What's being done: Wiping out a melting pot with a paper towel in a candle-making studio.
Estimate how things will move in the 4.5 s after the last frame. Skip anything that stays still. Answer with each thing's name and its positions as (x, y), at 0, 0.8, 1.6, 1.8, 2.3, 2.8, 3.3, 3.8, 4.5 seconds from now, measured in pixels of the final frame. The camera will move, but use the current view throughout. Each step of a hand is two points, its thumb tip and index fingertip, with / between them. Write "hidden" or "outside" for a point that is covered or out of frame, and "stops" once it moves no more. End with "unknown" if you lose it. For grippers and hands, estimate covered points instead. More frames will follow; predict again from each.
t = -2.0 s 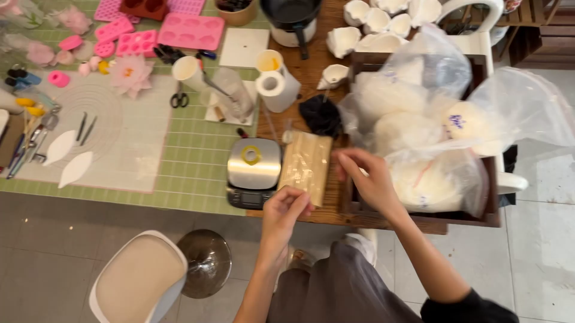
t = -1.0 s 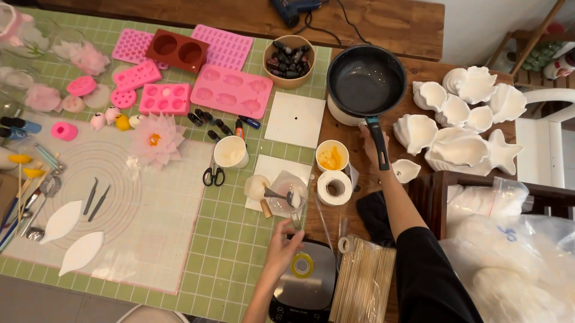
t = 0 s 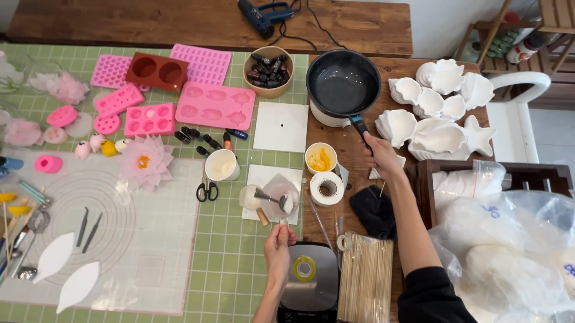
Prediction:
black melting pot with handle: (343, 83) (441, 101) (463, 102) (460, 103) (450, 104) (363, 149) (241, 252) (286, 308) (284, 271)
clear plastic pitcher with spoon: (279, 199) (335, 90) (348, 92) (347, 91) (345, 89) (331, 131) stops
small glass cup with wooden handle: (252, 197) (252, 197) (252, 197) (252, 197) (252, 197) (252, 197) (252, 197) (252, 197) (249, 223)
white square tile: (272, 194) (272, 194) (272, 194) (272, 194) (272, 194) (272, 194) (272, 194) (272, 194) (262, 234)
left hand: (284, 226)/(292, 233) (320, 112)/(322, 124) (331, 110)/(332, 122) (330, 109)/(332, 121) (330, 106)/(330, 108) (258, 155)/(266, 152) (191, 271)/(199, 268) (252, 266)/(257, 263) (258, 241)/(259, 248)
right hand: (365, 134)/(358, 143) (453, 185)/(438, 193) (466, 184)/(449, 190) (463, 183)/(447, 189) (451, 185)/(436, 191) (384, 234)/(377, 243) outside outside outside

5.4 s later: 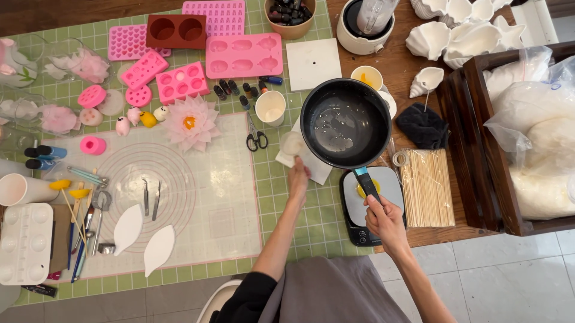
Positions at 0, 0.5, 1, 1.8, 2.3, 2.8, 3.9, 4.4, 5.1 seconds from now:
black melting pot with handle: (346, 123) (335, 127) (306, 153) (314, 145) stops
small glass cup with wooden handle: (292, 144) (252, 150) (231, 150) (255, 131) (306, 124) (334, 128) (323, 57) (314, 57) (320, 57)
white paper towel roll: (388, 105) (388, 105) (388, 105) (388, 105) (388, 105) (388, 105) (388, 105) (388, 105) (429, 177)
left hand: (298, 157)/(309, 171) (255, 170)/(265, 181) (223, 173)/(238, 187) (234, 152)/(249, 162) (286, 141)/(286, 163) (314, 144)/(307, 161) (313, 73)/(307, 92) (310, 69)/(307, 80) (393, 191)/(404, 135)
right hand: (371, 199)/(366, 208) (362, 200)/(358, 208) (329, 213)/(327, 221) (329, 211)/(340, 212) (330, 132)/(320, 125) (357, 139)/(347, 135) (383, 141)/(378, 147) (396, 122)/(404, 115) (440, 176)/(424, 154)

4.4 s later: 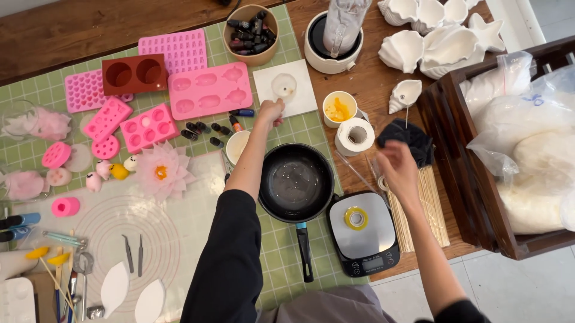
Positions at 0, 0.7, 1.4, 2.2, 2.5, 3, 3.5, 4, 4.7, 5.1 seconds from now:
white paper towel roll: (355, 136) (419, 229) (445, 227) (383, 153) (376, 135) (373, 130) stops
crumpled white paper towel piece: hidden hidden hidden (232, 212) (250, 224) (256, 236) (315, 241) (277, 171) (322, 164) (316, 171)
left hand: (282, 97)/(280, 108) (382, 259)/(387, 203) (153, 266)/(160, 238) (185, 195)/(199, 190) (210, 205)/(215, 189) (234, 228)/(216, 203) (305, 264)/(305, 248) (277, 183)/(272, 178) (317, 165)/(325, 161) (305, 172)/(308, 168)
right hand: (378, 155)/(385, 144) (431, 224)/(411, 195) (458, 239)/(462, 209) (394, 152)/(400, 141) (390, 133)/(393, 128) (397, 141)/(399, 138) (313, 244)/(304, 242) (309, 255)/(305, 250) (326, 241)/(334, 251) (329, 237)/(336, 249)

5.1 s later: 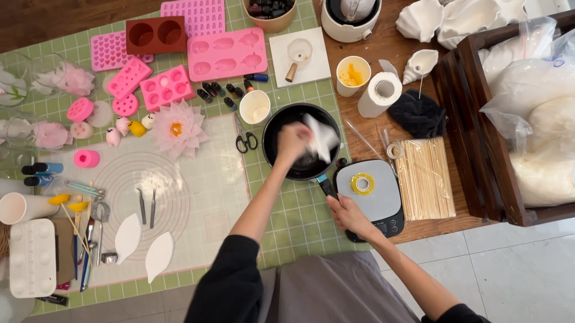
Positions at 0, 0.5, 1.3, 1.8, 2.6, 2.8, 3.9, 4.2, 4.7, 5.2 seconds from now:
crumpled white paper towel piece: (321, 137) (324, 130) (325, 122) (326, 162) (299, 132) (296, 146) (293, 118) (318, 141) (301, 128) (319, 158)
left hand: (310, 137)/(314, 134) (326, 126)/(326, 125) (328, 121)/(323, 120) (324, 165)/(327, 161) (294, 143)/(291, 141) (295, 151)/(296, 151) (289, 130)/(291, 124) (309, 150)/(314, 149) (301, 132)/(302, 128) (317, 158)/(315, 163)
right hand: (329, 197)/(335, 209) (332, 201)/(342, 211) (335, 197)/(344, 205) (337, 195)/(348, 204) (341, 193)/(353, 205) stops

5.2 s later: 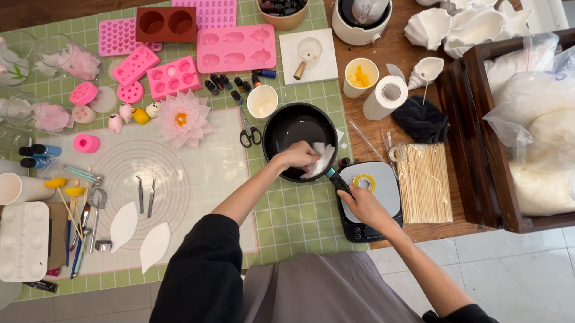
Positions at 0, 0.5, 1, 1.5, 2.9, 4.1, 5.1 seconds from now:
crumpled white paper towel piece: (321, 159) (322, 168) (291, 150) (328, 157) (328, 134) (328, 134) (333, 136)
left hand: (319, 158)/(317, 163) (323, 171)/(327, 165) (287, 162)/(282, 162) (315, 172)/(329, 158) (333, 130)/(331, 125) (326, 121)/(325, 117) (339, 129)/(335, 130)

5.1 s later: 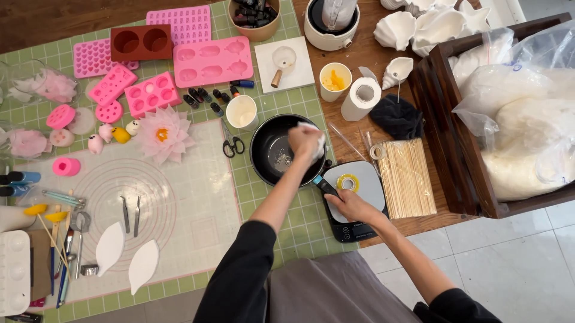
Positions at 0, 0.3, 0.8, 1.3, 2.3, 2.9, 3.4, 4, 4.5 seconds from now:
black melting pot with handle: (287, 151) (288, 151) (289, 153) (289, 150) (286, 153) (279, 170) stops
white paper towel roll: (361, 99) (361, 99) (361, 99) (361, 99) (361, 99) (361, 99) (361, 99) (352, 104) (397, 126)
crumpled white paper towel piece: (315, 140) (315, 141) (313, 142) (313, 132) (295, 152) (323, 174) (306, 184) (273, 215) (281, 214)
left hand: (321, 133)/(317, 134) (316, 130)/(313, 131) (319, 136)/(315, 135) (324, 144)/(320, 135) (278, 151)/(276, 132) (312, 181)/(310, 169) (308, 197)/(307, 189) (269, 214)/(253, 204) (256, 207)/(249, 202)
right hand: (327, 196)/(339, 206) (325, 197)/(338, 208) (325, 199)/(337, 209) (325, 198)/(337, 208) (325, 197)/(334, 205) (337, 183)/(339, 171) (317, 193)/(321, 179) (362, 96)/(385, 92) (404, 134)/(397, 128)

